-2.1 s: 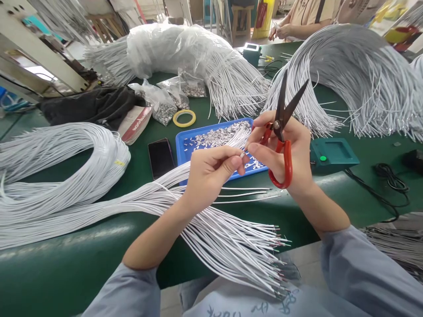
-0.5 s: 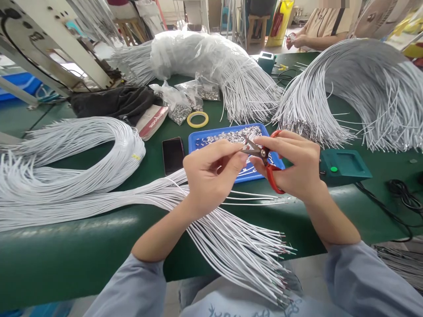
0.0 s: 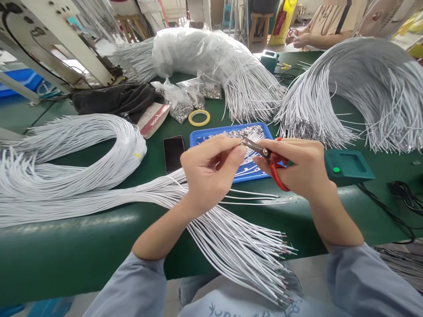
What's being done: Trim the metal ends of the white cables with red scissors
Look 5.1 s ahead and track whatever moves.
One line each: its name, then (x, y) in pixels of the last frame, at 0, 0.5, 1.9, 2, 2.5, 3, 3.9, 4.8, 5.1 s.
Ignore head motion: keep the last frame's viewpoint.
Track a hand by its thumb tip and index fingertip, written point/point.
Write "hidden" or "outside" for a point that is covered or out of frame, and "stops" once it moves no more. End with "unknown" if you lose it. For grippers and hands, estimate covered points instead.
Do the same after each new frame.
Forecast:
white cable with metal end: (241, 144) (242, 140) (241, 140) (241, 140) (239, 135) (240, 137) stops
left hand: (247, 147)/(253, 156) (249, 146)/(254, 149) (246, 145)/(252, 149) (247, 145)/(253, 149) (245, 139)/(246, 141) (251, 144)/(251, 145) (246, 145)/(249, 147) (248, 144)/(253, 144) (248, 145)/(253, 147)
right hand: (255, 156)/(256, 151) (256, 159)/(255, 155) (259, 158)/(262, 159) (259, 159)/(263, 160) (256, 152)/(261, 150) (255, 152)/(258, 147) (255, 159)/(262, 156) (258, 154)/(261, 149) (259, 157)/(261, 153)

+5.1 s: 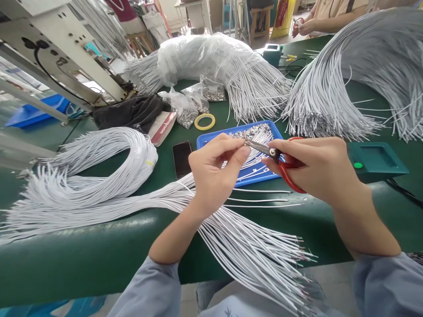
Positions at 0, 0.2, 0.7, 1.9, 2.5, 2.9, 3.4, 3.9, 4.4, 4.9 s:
red-handled scissors: (277, 156) (277, 157) (273, 160) (316, 137) (310, 141) (306, 134) (276, 150) (272, 152) (273, 156) (279, 150)
white cable with metal end: (245, 144) (245, 145) (243, 146) (266, 156) (271, 162) (251, 168) (236, 166) (231, 174) (230, 176) (232, 172)
left hand: (252, 148)/(258, 150) (255, 148)/(257, 152) (255, 150)/(255, 155) (266, 161)/(272, 160) (275, 164)/(272, 178) (263, 150)/(267, 157) (248, 142)/(249, 147) (250, 142)/(251, 154) (253, 144)/(252, 152) (247, 140)/(248, 153)
right hand: (266, 159)/(269, 154) (265, 160)/(270, 158) (267, 161)/(271, 161) (274, 147)/(276, 130) (277, 157)/(278, 140) (273, 143)/(279, 131) (260, 152)/(260, 142) (257, 152)/(258, 146) (258, 161)/(262, 152) (259, 153)/(268, 148)

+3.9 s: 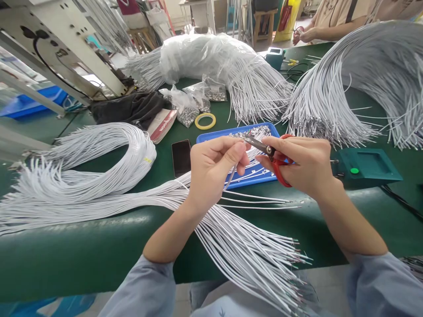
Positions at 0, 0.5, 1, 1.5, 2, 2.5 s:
right hand: (258, 153)/(259, 147) (258, 162)/(262, 154) (260, 155)/(268, 150) (253, 158)/(260, 147) (252, 164)/(260, 155) (253, 163)/(264, 157)

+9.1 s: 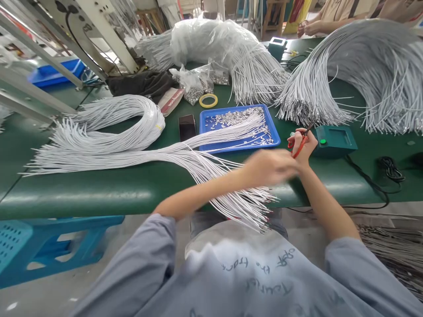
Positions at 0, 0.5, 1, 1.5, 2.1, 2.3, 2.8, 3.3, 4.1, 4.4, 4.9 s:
red-handled scissors: (301, 144) (298, 142) (298, 141) (266, 93) (257, 90) (255, 91) (253, 91) (255, 90) (254, 87) (255, 87) (240, 109)
white cable with metal end: hidden (223, 147) (233, 132) (223, 106) (227, 104) (229, 106) (227, 107) (227, 105) (229, 104) (231, 106) (217, 99)
right hand: (296, 130)/(295, 133) (294, 130)/(293, 133) (293, 130)/(293, 133) (243, 94)/(254, 84) (234, 96)/(243, 87) (232, 97)/(241, 88) (230, 99)/(239, 88) (233, 97)/(241, 88) (230, 97)/(240, 86) (233, 96)/(240, 87) (227, 115)/(228, 103)

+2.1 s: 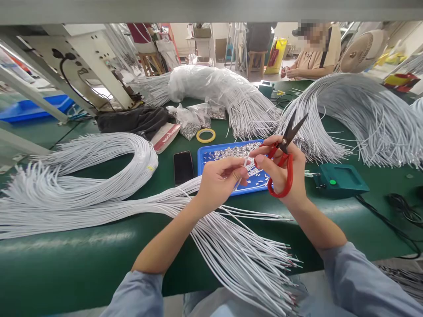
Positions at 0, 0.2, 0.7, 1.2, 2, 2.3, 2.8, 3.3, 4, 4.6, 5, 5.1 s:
red-handled scissors: (283, 153) (280, 155) (278, 155) (281, 153) (283, 154) (282, 151) (257, 166) (254, 169) (274, 162) (278, 165) stops
white cable with metal end: (245, 164) (248, 167) (246, 168) (245, 165) (250, 167) (251, 168) (234, 160) (237, 163) (234, 155) (252, 169) stops
left hand: (251, 169)/(251, 168) (253, 171)/(254, 174) (253, 170)/(255, 174) (250, 166)/(251, 167) (256, 170)/(253, 176) (255, 171)/(254, 177) (238, 161)/(241, 165) (241, 165)/(249, 168) (235, 160)/(239, 159) (257, 175)/(258, 178) (262, 178)/(250, 176) (261, 177)/(249, 176)
right hand: (254, 157)/(263, 147) (253, 160)/(262, 149) (250, 160)/(260, 148) (253, 158)/(262, 148) (253, 162)/(263, 149) (254, 159)/(261, 148) (243, 171)/(243, 159) (241, 174)/(238, 161) (249, 162)/(253, 153) (252, 170)/(259, 158) stops

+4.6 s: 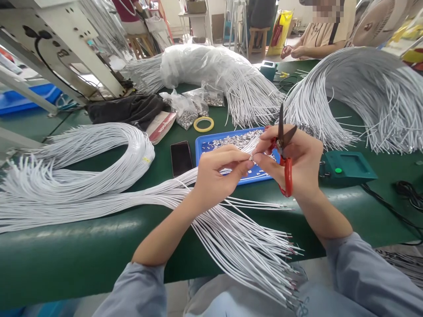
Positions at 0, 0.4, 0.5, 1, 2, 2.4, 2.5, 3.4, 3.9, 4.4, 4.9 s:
red-handled scissors: (282, 151) (283, 153) (282, 153) (285, 143) (281, 141) (272, 139) (273, 140) (279, 125) (289, 122) (291, 141) (284, 146)
white cable with metal end: (251, 158) (249, 159) (248, 158) (250, 155) (244, 152) (289, 226) (292, 240) hidden hidden hidden hidden
white cable with metal end: hidden hidden hidden hidden hidden hidden hidden (243, 174) (265, 166) (252, 157) (252, 156)
left hand: (258, 164)/(259, 167) (263, 167)/(250, 166) (262, 166)/(248, 166) (254, 159)/(251, 170) (252, 156)/(245, 161) (290, 231)/(284, 233) (293, 247)/(288, 247) (238, 177)/(237, 181) (271, 180)/(277, 183) (263, 167)/(258, 165) (262, 164)/(257, 167)
right hand: (252, 158)/(259, 144) (252, 159)/(259, 146) (252, 160)/(259, 145) (254, 150)/(262, 136) (256, 144)/(260, 132) (268, 139)/(263, 136) (268, 140)/(265, 137) (269, 127)/(271, 121) (263, 130)/(270, 118) (257, 154)/(265, 138) (252, 159)/(261, 138)

